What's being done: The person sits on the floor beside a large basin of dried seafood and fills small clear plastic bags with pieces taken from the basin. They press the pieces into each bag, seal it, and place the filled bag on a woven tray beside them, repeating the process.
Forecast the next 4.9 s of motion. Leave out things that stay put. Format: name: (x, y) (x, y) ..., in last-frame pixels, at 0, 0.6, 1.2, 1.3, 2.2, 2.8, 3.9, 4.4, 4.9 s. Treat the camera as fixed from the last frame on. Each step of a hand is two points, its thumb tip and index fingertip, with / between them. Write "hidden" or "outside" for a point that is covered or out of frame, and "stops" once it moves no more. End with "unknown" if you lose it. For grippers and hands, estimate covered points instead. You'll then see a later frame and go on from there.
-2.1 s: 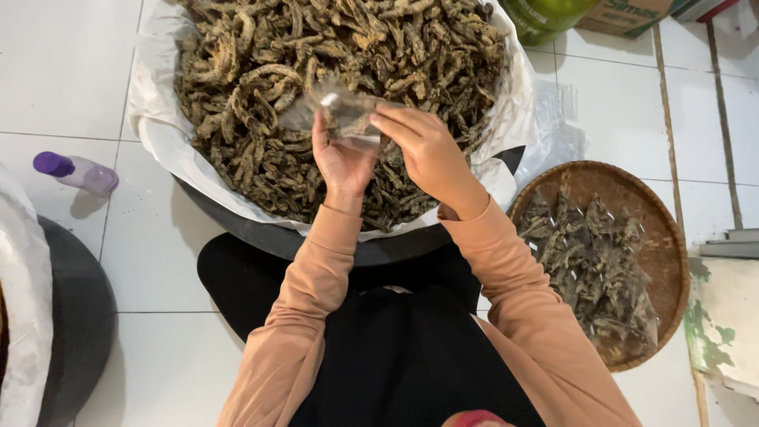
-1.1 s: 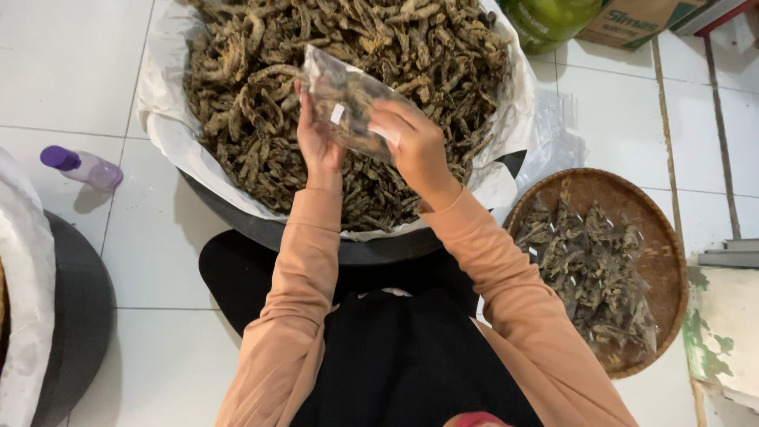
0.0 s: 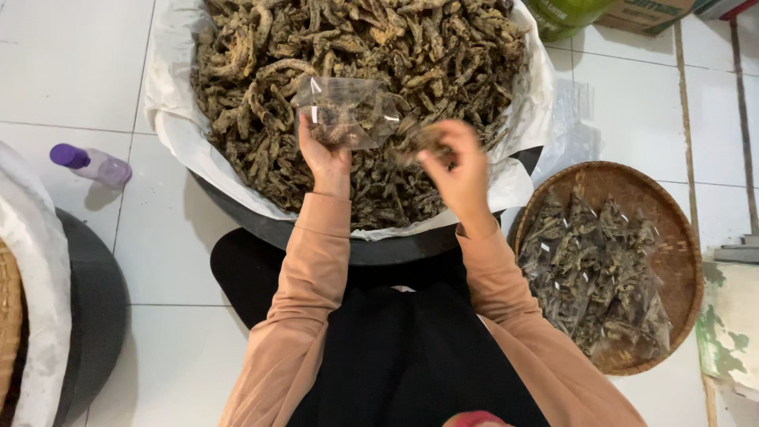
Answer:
clear plastic bag of dried seafood: (346, 113) (361, 115) (363, 114) (363, 110) (489, 73) (641, 234) (627, 217) (635, 211) hidden
empty clear plastic bags with labels: hidden hidden hidden hidden hidden hidden (531, 108) (547, 119) (389, 32)
handful of dried seafood: (425, 142) (381, 116) hidden hidden hidden hidden hidden hidden hidden
left hand: (301, 118)/(312, 103) (319, 116)/(335, 100) (325, 110)/(346, 96) (326, 110)/(347, 97) (401, 125)/(391, 109) (544, 199)/(541, 180) (514, 160)/(503, 125) (561, 155)/(544, 154) (402, 28)/(393, 24)
right hand: (420, 160)/(430, 135) (395, 135)/(404, 120) (415, 121)/(415, 111) (403, 123)/(405, 108) (475, 144)/(517, 96) (624, 227)/(668, 228) (605, 218)/(627, 212) (624, 221)/(644, 216) (621, 222)/(640, 214)

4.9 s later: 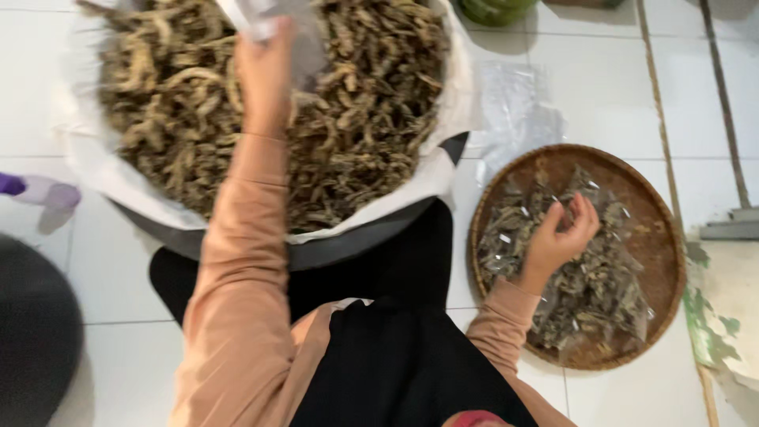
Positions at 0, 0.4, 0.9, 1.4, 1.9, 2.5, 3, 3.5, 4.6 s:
clear plastic bag with white label: hidden hidden hidden (177, 116) (265, 113) (297, 137) (339, 130) (273, 124) (295, 146)
empty clear plastic bags with labels: (275, 30) (140, 71) (129, 72) stops
left hand: (285, 24)/(280, 22) (178, 123)/(61, 102) (183, 140)/(168, 106) (162, 121)/(166, 109) (269, 105)/(249, 125) (314, 158)/(292, 118) (319, 217)/(290, 152) (269, 132)/(246, 77) (231, 140)/(266, 137)
right hand: (559, 205)/(577, 195) (494, 170)/(510, 155) (441, 146)/(452, 126) (397, 138)/(401, 117) (289, 199)/(269, 166) (333, 169)/(325, 125) (315, 155)/(335, 99) (290, 177)/(267, 145) (382, 179)/(361, 163)

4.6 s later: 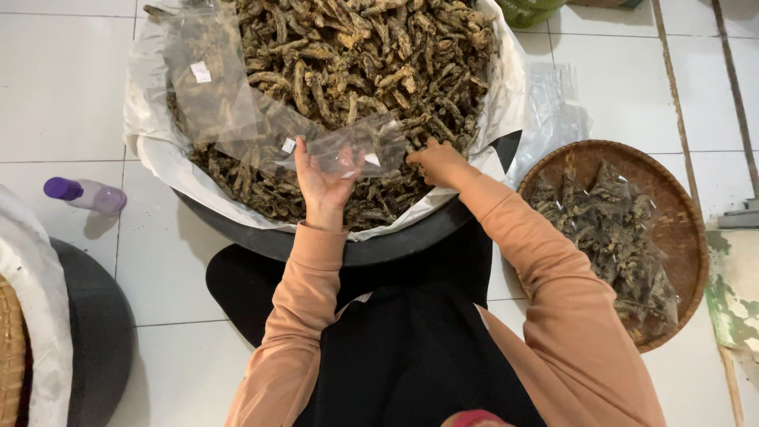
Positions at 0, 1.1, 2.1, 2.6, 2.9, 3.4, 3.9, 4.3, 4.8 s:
clear plastic bag with white label: (353, 147) (368, 119) (373, 121) (345, 123) (349, 121) (365, 116) (369, 122) (368, 122) (363, 110)
handful of dried seafood: (417, 152) (411, 81) (390, 100) (345, 130) (348, 129) (363, 126) hidden hidden hidden
handful of dried seafood: hidden hidden hidden hidden hidden (448, 87) (393, 88) (394, 100) hidden
left hand: (297, 142)/(323, 138) (305, 148)/(345, 123) (332, 133)/(360, 120) (305, 140)/(332, 115) (302, 136)/(330, 113) (311, 135)/(340, 115) (323, 138)/(350, 120) (325, 131)/(353, 114) (306, 111)/(329, 101)
right hand: (429, 177)/(409, 162) (425, 102)/(422, 82) (408, 129)/(383, 124) (412, 147)/(410, 87) (430, 178)/(417, 126) (460, 113)/(449, 90) (413, 122)/(392, 103) (404, 115)/(403, 99) (430, 129)/(430, 119)

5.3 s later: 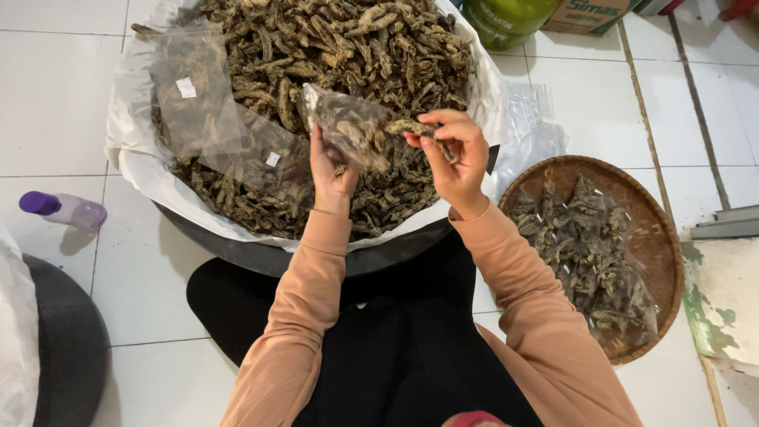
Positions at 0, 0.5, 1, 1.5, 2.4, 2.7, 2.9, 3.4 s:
clear plastic bag with white label: (350, 127) (358, 125) (369, 124) (563, 122) (638, 264) (638, 264) hidden hidden
round woven tray of filled bags: (589, 259) (589, 259) (589, 259) (589, 259) (589, 259) (589, 259) (589, 252) (606, 209)
left hand: (313, 126)/(330, 114) (314, 129)/(333, 115) (342, 124)/(361, 117) (453, 150)/(439, 133) (357, 213)/(343, 150) (352, 216)/(333, 152) stops
right hand: (426, 136)/(439, 130) (413, 137)/(429, 137) (415, 157)/(405, 119) (551, 162)/(577, 134) (654, 318)/(671, 319) (529, 354)/(528, 347) (524, 322)/(529, 312) (544, 253)/(542, 251)

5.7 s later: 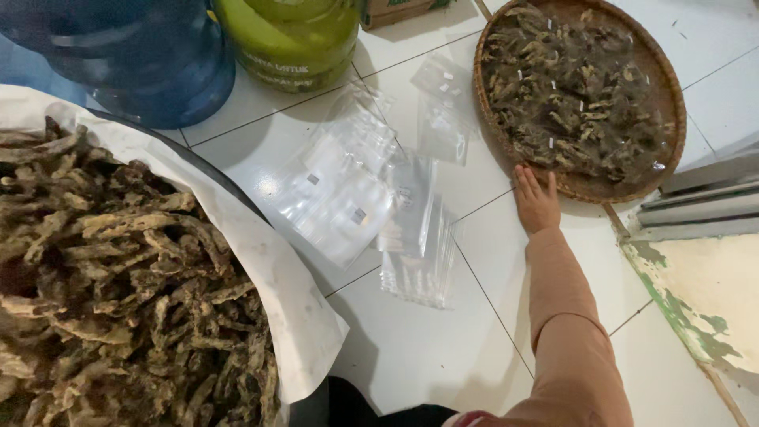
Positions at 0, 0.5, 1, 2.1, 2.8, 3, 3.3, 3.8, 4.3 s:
clear plastic bag with white label: hidden hidden hidden outside outside outside outside (81, 409) (73, 409)
round woven tray of filled bags: (580, 97) (611, 60) stops
handful of dried seafood: hidden hidden hidden hidden hidden hidden hidden (129, 385) outside
right hand: (521, 192)/(518, 171) (502, 122)/(532, 117) (485, 218)/(506, 209) outside outside outside (205, 368)/(168, 287) (151, 400)/(120, 360) outside

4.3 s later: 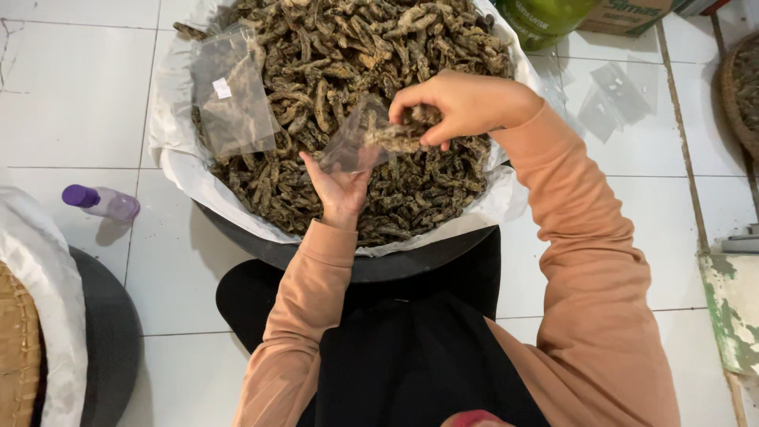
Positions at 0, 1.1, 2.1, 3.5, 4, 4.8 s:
clear plastic bag with white label: (359, 139) (345, 140) (356, 139) (355, 142) (339, 148) (336, 141)
handful of dried seafood: (401, 130) (355, 122) (354, 141) hidden hidden hidden
handful of dried seafood: hidden hidden (451, 112) (378, 126) hidden hidden
left hand: (299, 154)/(343, 146) (287, 166)/(330, 135) (285, 160)/(339, 130) (290, 156)/(327, 131) (291, 150)/(301, 128) (308, 137)/(321, 124)
right hand: (423, 141)/(396, 122) (372, 136)/(375, 130) (445, 132)/(457, 94) (394, 129)/(397, 96) (405, 181)/(408, 191) (380, 170)/(375, 158)

